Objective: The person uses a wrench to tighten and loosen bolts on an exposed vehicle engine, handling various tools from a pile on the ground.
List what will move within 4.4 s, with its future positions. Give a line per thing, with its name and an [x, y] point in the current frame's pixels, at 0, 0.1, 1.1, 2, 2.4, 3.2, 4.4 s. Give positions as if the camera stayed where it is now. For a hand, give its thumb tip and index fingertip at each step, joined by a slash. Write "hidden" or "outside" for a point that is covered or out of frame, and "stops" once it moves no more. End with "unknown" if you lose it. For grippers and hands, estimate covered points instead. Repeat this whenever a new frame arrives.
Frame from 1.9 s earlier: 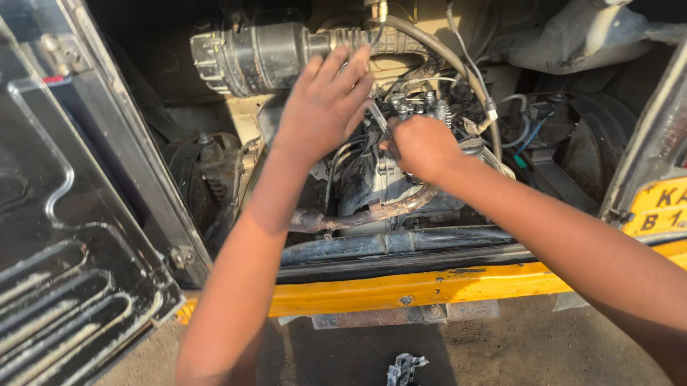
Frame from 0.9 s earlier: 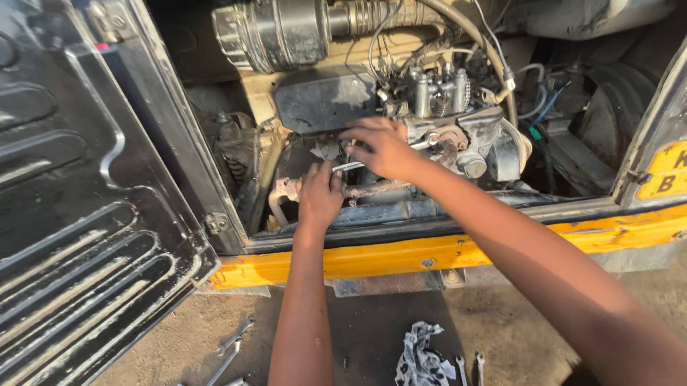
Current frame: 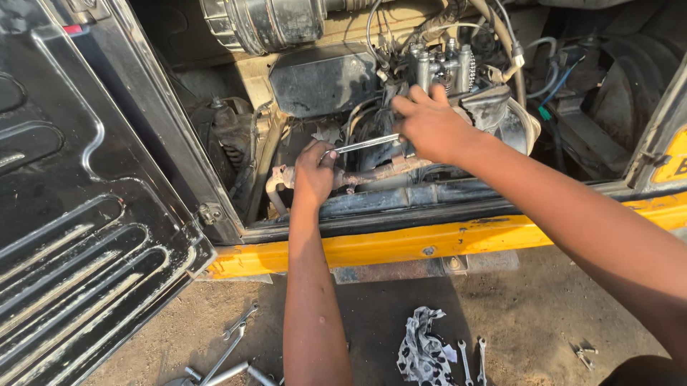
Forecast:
long silver double-ended ring wrench: [376, 142] [371, 143] [534, 89] [519, 67] [512, 74] [492, 68] [385, 151]
left hand: [333, 155]/[331, 152] [324, 149]/[325, 142] [389, 142]/[382, 151] [390, 140]/[379, 155] [397, 144]/[393, 126] [535, 27]/[534, 21] [344, 162]/[342, 159]
right hand: [405, 149]/[399, 141] [407, 144]/[398, 137] [484, 105]/[486, 99] [479, 99]/[473, 96] [469, 105]/[468, 102] [457, 106]/[464, 100] [536, 109]/[519, 111]

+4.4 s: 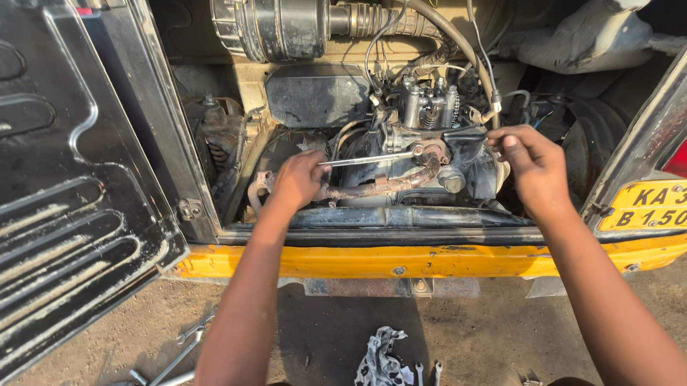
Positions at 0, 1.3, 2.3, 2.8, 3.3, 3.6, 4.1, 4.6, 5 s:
long silver double-ended ring wrench: [365, 160] [505, 135] [491, 144] [491, 125] [421, 75] [361, 124] [364, 157] [361, 159] [400, 131]
left hand: [324, 166]/[322, 162] [417, 146]/[414, 138] [410, 148]/[412, 141] [410, 152]/[412, 141] [416, 150]/[414, 145] [334, 118]/[313, 106] [340, 164]/[327, 164] [339, 172]/[326, 169] [355, 146]/[338, 139]
right hand: [506, 139]/[491, 138] [444, 145]/[446, 143] [461, 135]/[458, 143] [463, 122]/[462, 126] [412, 105]/[427, 95] [366, 141]/[373, 130] [351, 210]/[359, 173] [463, 144]/[467, 128] [456, 135]/[463, 116]

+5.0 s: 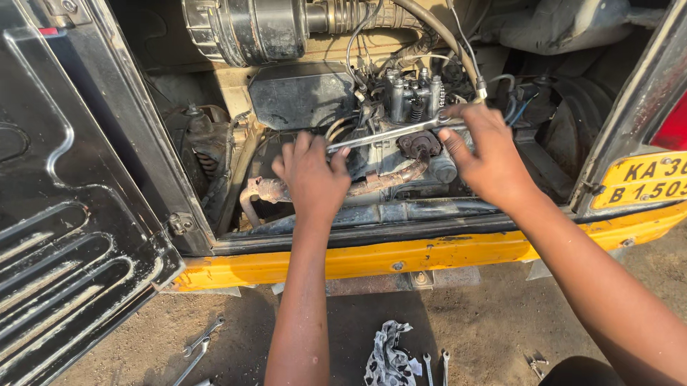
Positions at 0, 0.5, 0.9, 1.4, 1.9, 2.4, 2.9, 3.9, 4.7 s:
long silver double-ended ring wrench: [386, 134] [440, 85] [484, 129] [477, 129] [476, 128] [395, 87] [353, 160] [483, 129] [475, 113]
left hand: [343, 151]/[325, 146] [430, 62]/outside [394, 148]/[393, 143] [395, 148]/[397, 141] [395, 151]/[401, 139] [360, 132]/[369, 128] [318, 160]/[311, 166] [405, 167]/[397, 143] [416, 171]/[400, 144]
right hand: [441, 135]/[447, 116] [422, 126]/[426, 122] [428, 143]/[426, 142] [429, 138]/[428, 139] [450, 126]/[445, 129] [399, 126]/[397, 117] [347, 162]/[356, 157] [458, 128]/[458, 129] [448, 121]/[448, 119]

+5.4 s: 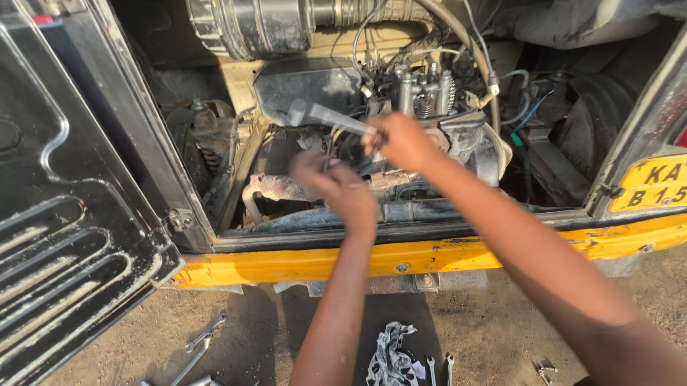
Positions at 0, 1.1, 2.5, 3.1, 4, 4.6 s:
long silver double-ended ring wrench: [360, 128] [423, 110] [463, 80] [354, 150] [363, 158] [400, 92]
left hand: [341, 158]/[321, 148] [384, 135]/[365, 112] [407, 159]/[403, 145] [286, 174]/[270, 172] [308, 158]/[305, 153] [336, 139]/[310, 105]
right hand: [365, 141]/[360, 134] [444, 133]/[446, 130] [430, 126]/[426, 125] [398, 151]/[394, 145] [405, 154]/[396, 151] [434, 126]/[437, 121]

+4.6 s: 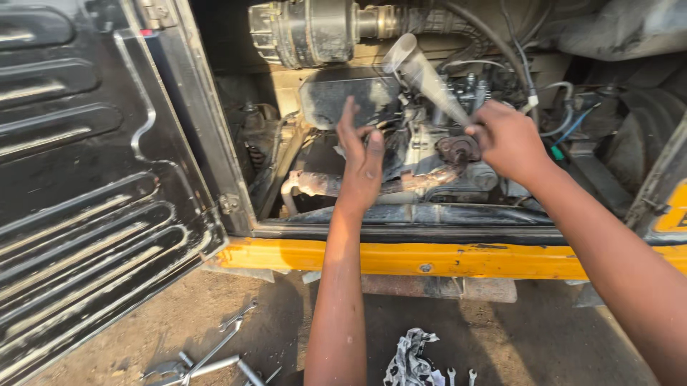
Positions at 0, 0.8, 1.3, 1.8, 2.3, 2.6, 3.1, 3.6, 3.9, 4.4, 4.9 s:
long silver double-ended ring wrench: [440, 96] [530, 111] [390, 154] [387, 153] [399, 160] [371, 123] [547, 131] [534, 130] [516, 90] [394, 136] [402, 145]
left hand: [374, 134]/[354, 103] [460, 179]/[444, 141] [343, 161]/[327, 156] [327, 156]/[309, 152] [366, 162]/[351, 162] [321, 144]/[297, 129] [408, 170]/[402, 176] [410, 166]/[403, 173] [408, 166]/[403, 172] [321, 172]/[317, 172] [354, 170]/[355, 158]
right hand: [471, 131]/[474, 126] [480, 138]/[477, 132] [418, 151]/[415, 136] [420, 156]/[412, 152] [428, 163]/[419, 159] [415, 132]/[416, 132] [504, 131]/[507, 137] [490, 140]/[493, 140] [468, 126]/[472, 124] [415, 146]/[414, 141] [414, 153]/[414, 144]

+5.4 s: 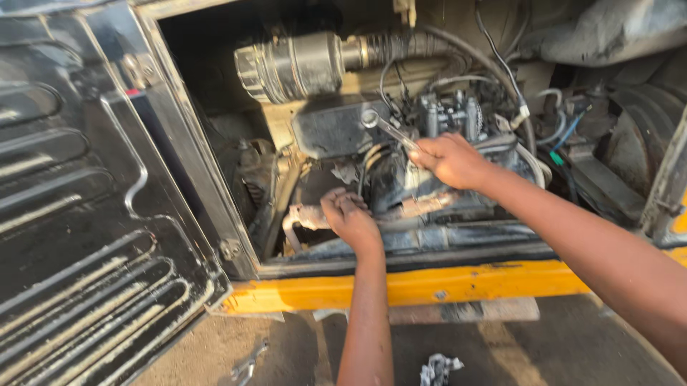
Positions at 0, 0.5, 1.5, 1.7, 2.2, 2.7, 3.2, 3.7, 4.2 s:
long silver double-ended ring wrench: [408, 142] [486, 70] [543, 124] [537, 133] [534, 137] [536, 136] [524, 146] stops
left hand: [345, 201]/[345, 190] [361, 196]/[361, 184] [446, 175]/[450, 162] [445, 172]/[443, 173] [450, 177]/[455, 166] [453, 173]/[456, 161] [432, 177]/[438, 163] [431, 177]/[426, 171] [433, 181]/[431, 182]
right hand: [415, 157]/[424, 163] [473, 106]/[468, 109] [538, 126]/[517, 138] [534, 131]/[514, 142] [531, 133]/[511, 145] [531, 132]/[512, 144] [522, 140]/[505, 154] [524, 138]/[508, 153] [519, 143]/[504, 160]

